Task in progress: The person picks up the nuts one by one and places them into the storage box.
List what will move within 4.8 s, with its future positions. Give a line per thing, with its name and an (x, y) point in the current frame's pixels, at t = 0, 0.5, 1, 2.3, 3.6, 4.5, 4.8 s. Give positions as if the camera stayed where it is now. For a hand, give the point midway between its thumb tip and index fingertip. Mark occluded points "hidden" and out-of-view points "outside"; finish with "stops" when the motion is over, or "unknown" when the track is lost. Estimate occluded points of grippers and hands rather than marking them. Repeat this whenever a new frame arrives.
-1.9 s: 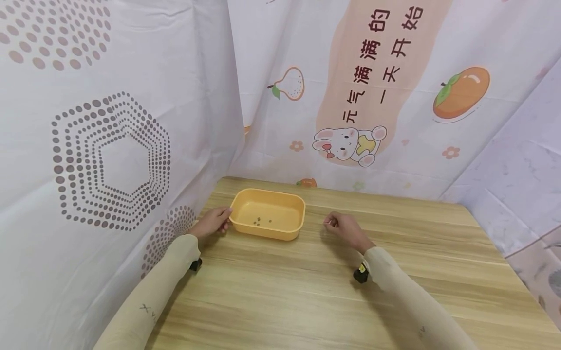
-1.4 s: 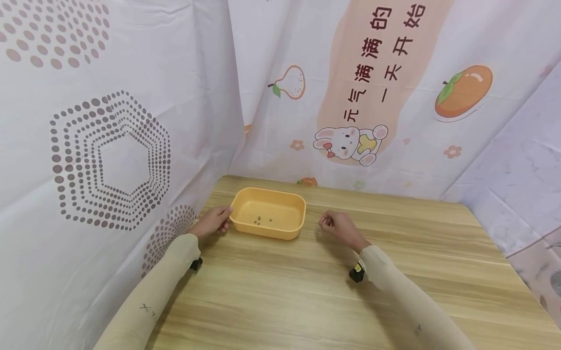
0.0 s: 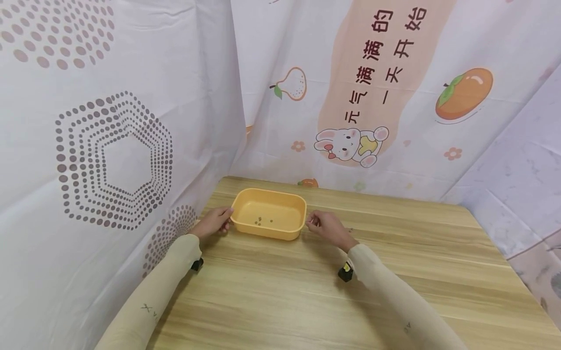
right hand: (306, 226) (304, 224) (301, 225) (328, 226) (346, 229) (355, 233) (356, 234)

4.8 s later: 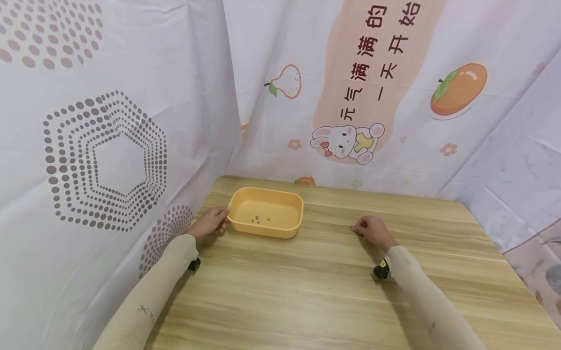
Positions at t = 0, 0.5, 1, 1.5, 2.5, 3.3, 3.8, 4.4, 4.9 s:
small metal nut: (352, 227) (351, 228) (352, 227) (352, 227) (346, 227) (341, 224) (337, 224) (333, 224) (329, 222)
right hand: (353, 231) (353, 232) (352, 231) (352, 230) (346, 229) (340, 227) (336, 227) (332, 225) (329, 224)

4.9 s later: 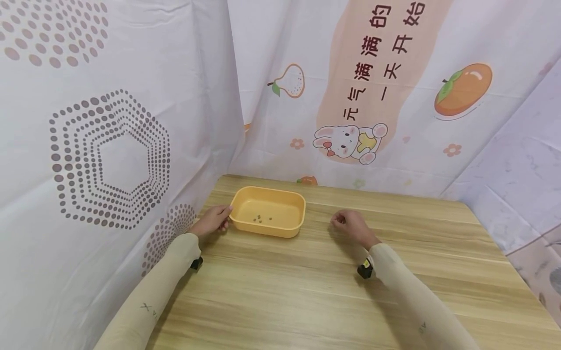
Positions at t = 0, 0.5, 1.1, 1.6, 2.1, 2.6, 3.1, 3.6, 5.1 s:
small metal nut: (331, 222) (328, 220) (322, 220) (318, 219) (312, 219) (307, 218) (305, 217) (302, 216) hidden
right hand: (331, 224) (327, 222) (321, 221) (317, 221) (312, 221) (306, 220) (304, 218) (300, 218) (317, 221)

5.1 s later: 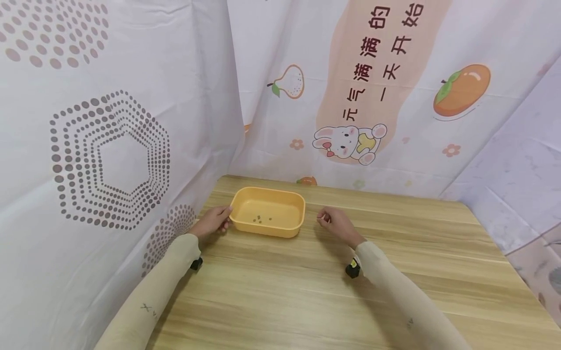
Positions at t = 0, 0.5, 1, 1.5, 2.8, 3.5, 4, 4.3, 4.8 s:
right hand: (317, 221) (334, 224) (348, 225) (358, 228) (351, 230) (353, 229) (352, 229) stops

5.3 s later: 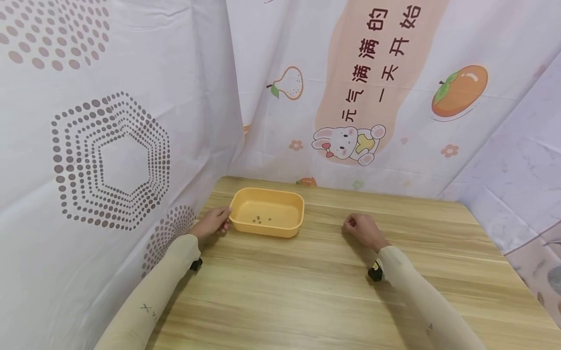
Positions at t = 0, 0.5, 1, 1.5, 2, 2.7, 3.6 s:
small metal nut: (344, 226) (340, 224) (336, 223) (330, 221) (325, 220) (315, 219) (303, 218)
right hand: (345, 226) (341, 226) (335, 224) (330, 224) (325, 222) (314, 221) (303, 221)

